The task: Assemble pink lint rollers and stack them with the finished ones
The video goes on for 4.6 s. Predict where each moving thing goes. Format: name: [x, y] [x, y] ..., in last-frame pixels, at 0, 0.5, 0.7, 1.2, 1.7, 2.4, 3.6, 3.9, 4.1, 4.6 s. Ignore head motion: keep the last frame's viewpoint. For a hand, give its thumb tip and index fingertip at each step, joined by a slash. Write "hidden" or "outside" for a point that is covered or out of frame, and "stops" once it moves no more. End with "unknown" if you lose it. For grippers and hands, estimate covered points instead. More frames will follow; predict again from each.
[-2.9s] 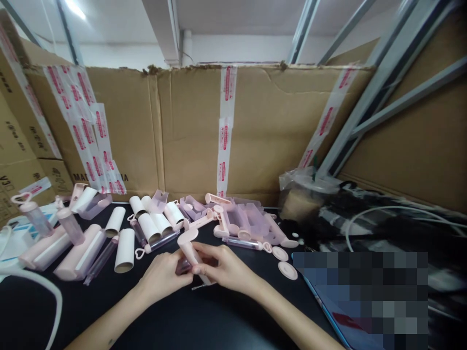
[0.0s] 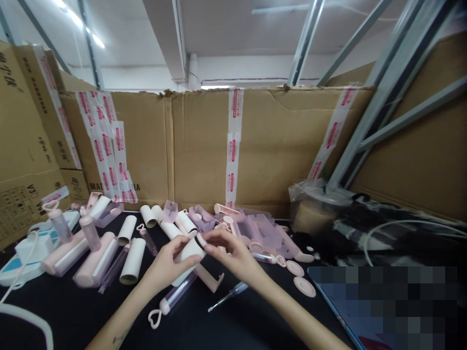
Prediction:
pink roller frame with purple handle: [201, 273] [201, 273] [201, 273] [201, 273] [201, 273] [201, 273] [205, 274] [207, 257] [209, 259] [210, 263]
white adhesive roll: [188, 257] [191, 263] [190, 267] [196, 246] [194, 251] [198, 255] [232, 235] [227, 244] [224, 244] [220, 247]
round pink end cap: [201, 239] [202, 246] [202, 251] [172, 239] hidden hidden [209, 223] [204, 235] [201, 233] hidden
round pink end cap: [304, 287] [304, 287] [304, 287] [304, 287] [252, 254] [217, 256] [255, 245] hidden hidden hidden
left hand: [198, 256]/[194, 244] [200, 257]/[199, 250] [198, 258]/[197, 253] [178, 238]/[179, 230] [184, 238]/[188, 238] [188, 242]/[189, 243] [198, 286]/[196, 279] [204, 271]/[197, 262] [207, 275]/[200, 268] [208, 278]/[203, 269]
right hand: [206, 243]/[203, 236] [209, 265]/[204, 249] [207, 276]/[201, 249] [301, 278]/[303, 283] [258, 257]/[251, 249] [220, 266]/[215, 243] [248, 235]/[245, 237] [245, 239]/[243, 247] [240, 243]/[236, 247] [242, 247]/[233, 249]

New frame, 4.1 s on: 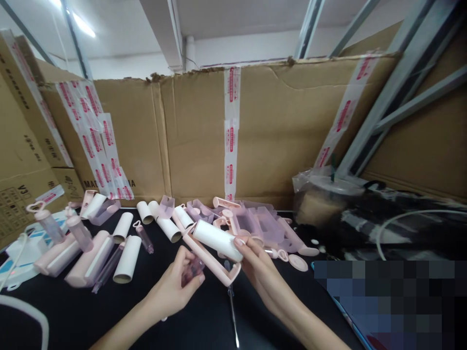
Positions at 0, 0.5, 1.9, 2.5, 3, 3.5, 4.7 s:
pink roller frame with purple handle: [204, 257] [205, 261] [200, 285] [198, 292] [193, 282] [206, 260] [214, 274]
white adhesive roll: [218, 241] [215, 244] [202, 263] [201, 269] [196, 261] [213, 243] [228, 273]
round pink end cap: hidden hidden [225, 269] [223, 275] [231, 266] [239, 258] hidden
left hand: [201, 274]/[194, 266] [203, 277]/[198, 267] [189, 247]/[191, 250] [193, 252]/[189, 258] [192, 254]/[182, 250] [205, 276]/[202, 265] [201, 278]/[207, 264]
right hand: [236, 240]/[233, 244] [239, 244]/[230, 246] [224, 260]/[224, 276] [215, 265]/[224, 282] [213, 273]/[220, 267] [229, 253]/[226, 241] [239, 237]/[231, 230]

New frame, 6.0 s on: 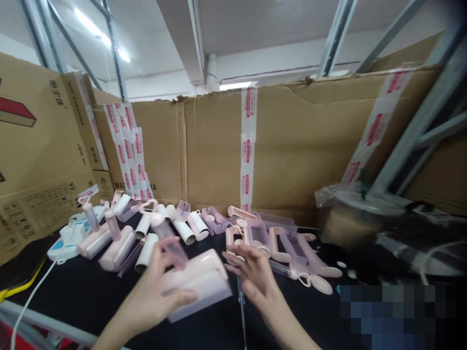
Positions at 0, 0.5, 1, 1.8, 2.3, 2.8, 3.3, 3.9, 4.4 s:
pink roller frame with purple handle: [188, 272] [139, 266] [90, 261] stops
white adhesive roll: [198, 290] hidden hidden [100, 265] stops
translucent purple roller cover: [202, 299] hidden hidden [105, 266] stops
purple handle with heart loop: hidden [195, 271] [195, 271] [203, 249] [203, 258] [206, 265] [188, 276] [192, 296] [192, 296]
pink roller frame: [231, 239] [231, 239] [231, 239] [227, 237] [226, 256] [227, 263] [213, 268] [218, 279] [218, 279]
right hand: [247, 275]/[242, 248] [248, 278]/[249, 275] [247, 249]/[244, 250] [232, 245]/[233, 244] [227, 253]/[220, 238] [225, 262]/[215, 254] [259, 241]/[255, 242] [211, 232]/[210, 225] unknown

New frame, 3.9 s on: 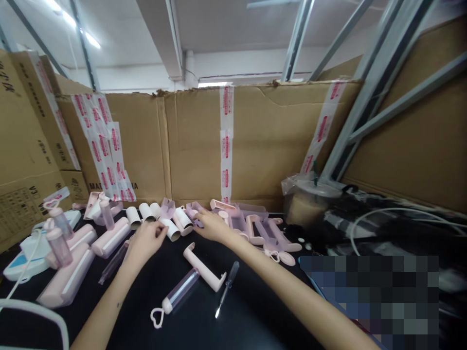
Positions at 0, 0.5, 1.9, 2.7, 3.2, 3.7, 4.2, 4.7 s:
white adhesive roll: [135, 253] [136, 251] [193, 249] [180, 235] [185, 237] [185, 243] [190, 245] [191, 245]
round pink end cap: hidden hidden [204, 241] [161, 226] hidden hidden hidden hidden
round pink end cap: [287, 259] [287, 259] [287, 259] hidden hidden [291, 285] [210, 234] [207, 243]
left hand: [166, 229]/[163, 232] [140, 247]/[140, 227] [196, 259]/[201, 233] [177, 230]/[159, 217] [178, 231]/[178, 227] [181, 230]/[184, 230] [182, 231]/[190, 235] [184, 232]/[189, 234]

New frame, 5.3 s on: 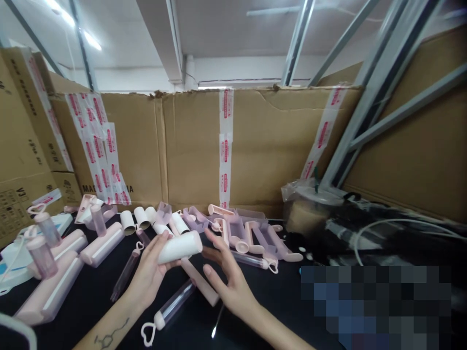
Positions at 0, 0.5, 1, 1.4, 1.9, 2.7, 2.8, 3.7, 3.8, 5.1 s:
purple handle with heart loop: [175, 304] [175, 310] [191, 271] [192, 280] [189, 280] [189, 317] [189, 320] [189, 319] [191, 320] [190, 325]
pink roller frame: [199, 282] [202, 280] [205, 267] [206, 268] [202, 265] [195, 285] [194, 286] [195, 290] [196, 288] [195, 282]
white adhesive roll: [180, 247] [231, 233] [223, 244] [213, 249] [209, 244] [197, 263] [196, 266] [193, 270] [194, 269] [194, 265]
round pink end cap: hidden [209, 223] [199, 238] [192, 242] [186, 238] hidden hidden hidden hidden hidden
round pink end cap: [199, 242] hidden hidden hidden hidden hidden hidden [214, 276] [215, 276] [217, 269]
left hand: [170, 234]/[173, 237] [198, 284]/[183, 248] [199, 279]/[186, 238] [203, 280]/[183, 245] [205, 279]/[180, 242] [188, 250]/[191, 252] [191, 254]/[190, 256] [187, 251]/[184, 258] [187, 253]/[183, 259] [190, 256]/[186, 257]
right hand: [210, 266]/[213, 232] [245, 230]/[236, 227] [234, 234]/[229, 236] [230, 241]/[221, 245] [221, 243]/[218, 237] [203, 271]/[208, 255] [202, 276]/[208, 257] [214, 257]/[214, 273] [213, 257]/[216, 271] [218, 251]/[222, 261]

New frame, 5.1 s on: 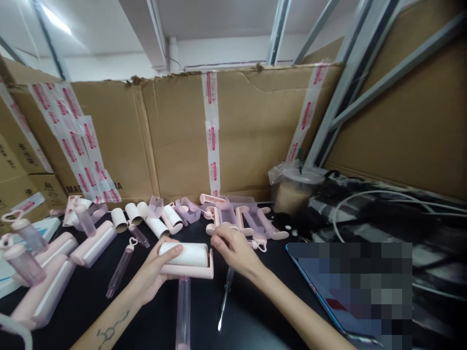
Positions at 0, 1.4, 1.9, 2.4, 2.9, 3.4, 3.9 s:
purple handle with heart loop: [183, 311] [180, 267] [173, 254] [177, 258] [174, 252] [175, 256] [178, 260]
pink roller frame: [186, 271] [195, 240] [186, 241] [191, 249] [189, 242] [193, 250] [196, 253]
white adhesive roll: [185, 255] [200, 226] [194, 229] [199, 240] [196, 233] [202, 242] [209, 247]
translucent purple roller cover: hidden hidden hidden [266, 226] [218, 226] [217, 233] [214, 245]
left hand: [181, 247]/[178, 248] [192, 263]/[189, 257] [183, 254]/[176, 258] [186, 260]/[181, 264] [181, 253]/[177, 257] [183, 258]/[183, 259] [186, 261]/[186, 263]
right hand: [208, 239]/[213, 248] [211, 234]/[214, 227] [239, 211]/[240, 212] [249, 210]/[251, 203] [218, 233]/[234, 226] [217, 239]/[223, 222] [212, 255]/[213, 226]

